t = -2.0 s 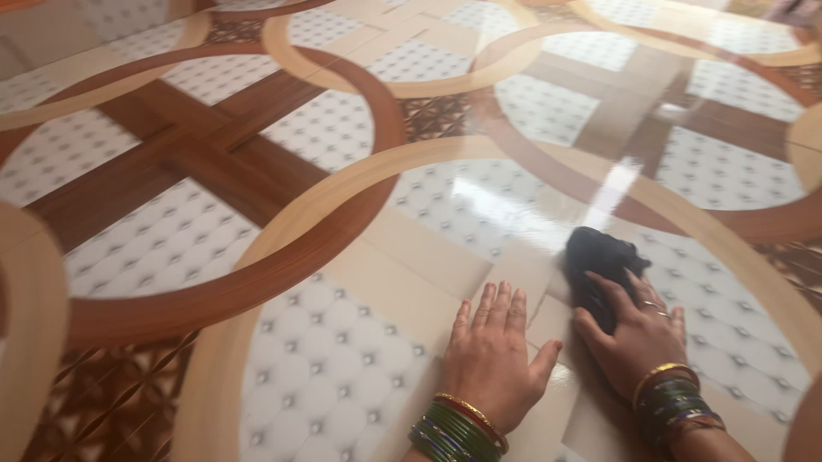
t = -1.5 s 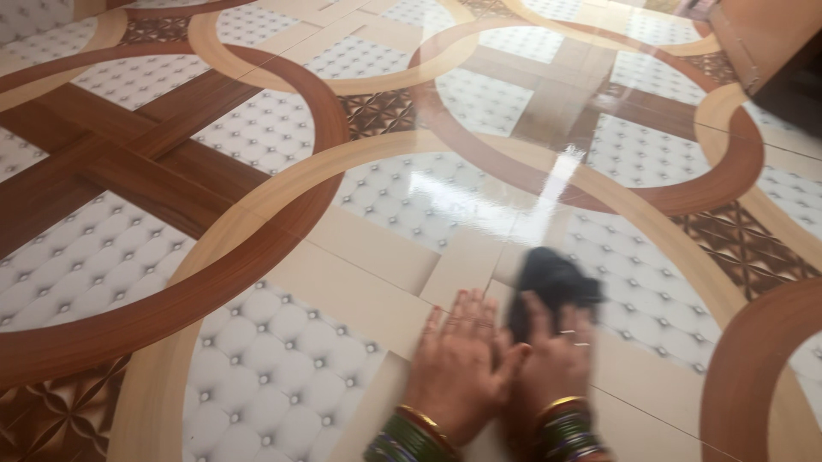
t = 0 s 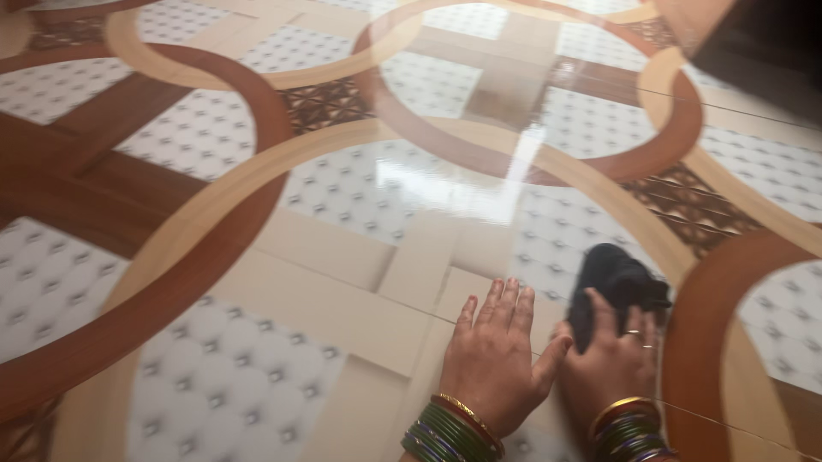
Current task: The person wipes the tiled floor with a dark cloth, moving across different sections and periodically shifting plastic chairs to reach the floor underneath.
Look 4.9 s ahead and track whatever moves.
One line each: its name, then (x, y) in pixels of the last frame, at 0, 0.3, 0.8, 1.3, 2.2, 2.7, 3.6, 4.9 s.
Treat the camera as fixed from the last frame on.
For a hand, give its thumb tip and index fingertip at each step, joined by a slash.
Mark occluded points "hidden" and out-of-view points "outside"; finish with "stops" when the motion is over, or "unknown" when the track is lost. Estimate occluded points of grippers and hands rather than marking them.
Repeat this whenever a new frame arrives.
dark cloth: (615, 285) (450, 261) (311, 288) (361, 246) (252, 327) (524, 300) (127, 421) (66, 327)
left hand: (564, 341)/(521, 287) (456, 326)/(419, 279) (326, 356)/(292, 310) (251, 381)/(221, 333) (255, 391)/(222, 341) (331, 425)/(296, 355) outside/(78, 410) outside
right hand: (559, 326)/(596, 288) (417, 332)/(432, 285) (325, 382)/(312, 325) (335, 298)/(361, 247) (284, 426)/(264, 364) (491, 345)/(522, 303) outside (27, 419)/(64, 341)

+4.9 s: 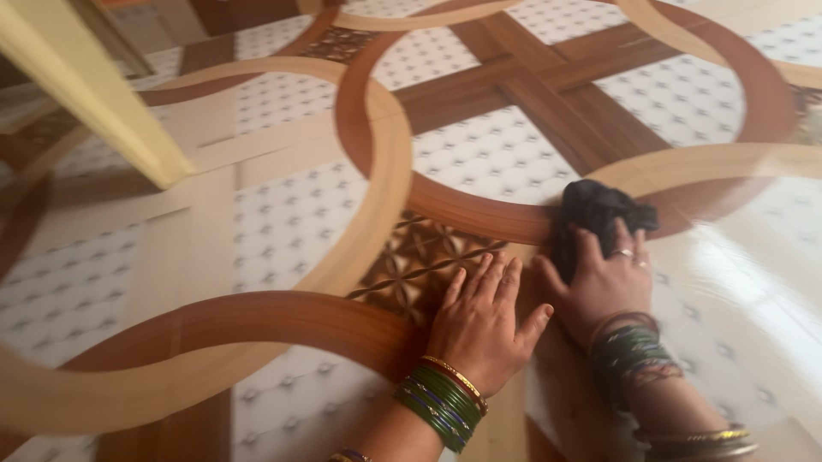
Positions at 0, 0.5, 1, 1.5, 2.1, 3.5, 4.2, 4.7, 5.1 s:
dark cloth: (598, 218) (485, 264) (708, 278) (624, 213) (467, 215) (465, 287) (787, 453) outside outside
left hand: (547, 309)/(511, 258) (496, 322)/(462, 273) (546, 307)/(515, 251) (518, 252)/(502, 213) (478, 218)/(467, 195) (494, 351)/(495, 284) outside/(723, 413) outside outside
right hand: (541, 262)/(579, 225) (495, 335)/(495, 285) (661, 317)/(706, 286) (567, 238)/(621, 218) (439, 297)/(454, 246) (421, 375)/(441, 328) outside outside outside

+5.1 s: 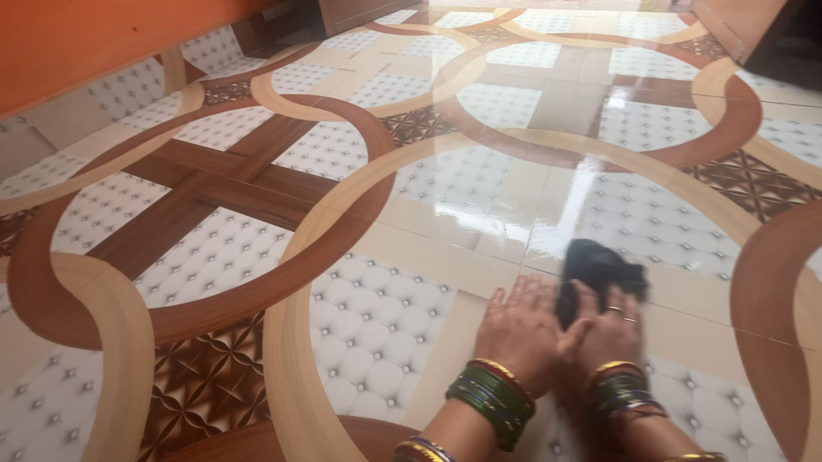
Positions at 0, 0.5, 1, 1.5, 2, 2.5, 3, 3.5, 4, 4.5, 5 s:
dark cloth: (600, 273) (448, 275) (609, 270) (582, 301) (400, 337) (613, 319) (646, 339) (494, 342) (352, 373) (437, 348) (356, 320)
left hand: (586, 320)/(544, 280) (462, 294)/(425, 280) (583, 333)/(540, 290) (570, 347)/(532, 300) (515, 358)/(475, 305) (554, 387)/(513, 325) (550, 414)/(510, 346) (474, 433)/(438, 365) (367, 421)/(336, 362) (336, 439)/(310, 379) (309, 408)/(282, 360)
right hand: (560, 318)/(584, 277) (442, 341)/(448, 296) (594, 319)/(609, 275) (523, 368)/(552, 315) (436, 417)/(433, 358) (598, 386)/(616, 329) (590, 389)/(633, 346) (459, 412)/(474, 349) outside/(323, 422) (424, 391)/(454, 319) (335, 358)/(359, 295)

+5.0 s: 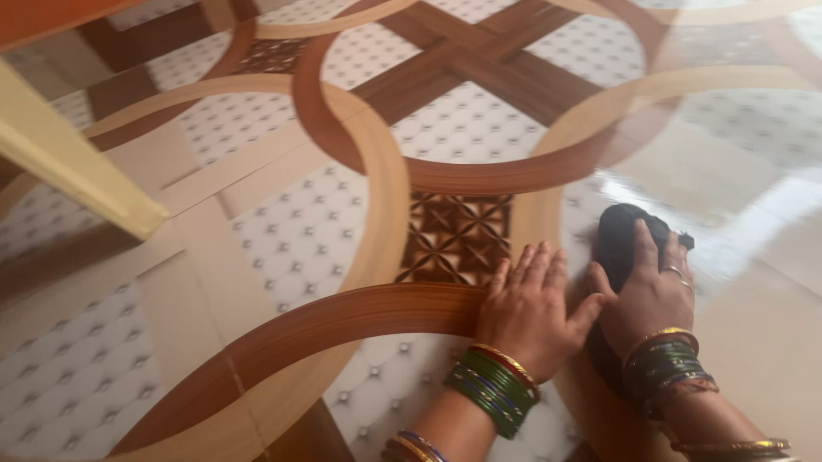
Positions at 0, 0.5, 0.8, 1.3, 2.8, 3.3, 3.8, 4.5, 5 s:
dark cloth: (632, 240) (468, 207) (467, 214) (673, 217) (506, 227) (620, 278) (437, 285) (529, 237) (532, 210)
left hand: (600, 297)/(558, 248) (502, 250)/(462, 213) (499, 252)/(457, 218) (535, 273)/(499, 233) (465, 269)/(428, 223) (467, 301)/(441, 251) (429, 307)/(403, 255) (450, 361)/(414, 291) (419, 293)/(389, 246)
right hand: (593, 267)/(643, 217) (462, 271)/(459, 220) (473, 274)/(454, 229) (658, 251)/(690, 208) (520, 277)/(506, 242) (565, 312)/(603, 281) (392, 354)/(394, 303) (520, 282)/(538, 238) (502, 248)/(527, 210)

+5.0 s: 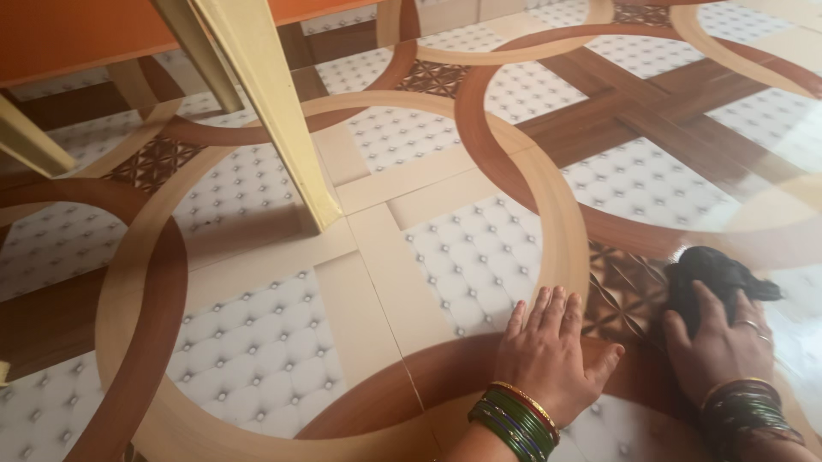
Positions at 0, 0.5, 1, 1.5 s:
dark cloth: (714, 281) (536, 227) (469, 249) (501, 274)
left hand: (618, 349)/(571, 290) (541, 286)/(494, 246) (527, 291)/(482, 255) (493, 289)/(445, 250)
right hand: (669, 313)/(704, 279) (519, 282)/(523, 241) (481, 335)/(467, 280) (493, 343)/(497, 297)

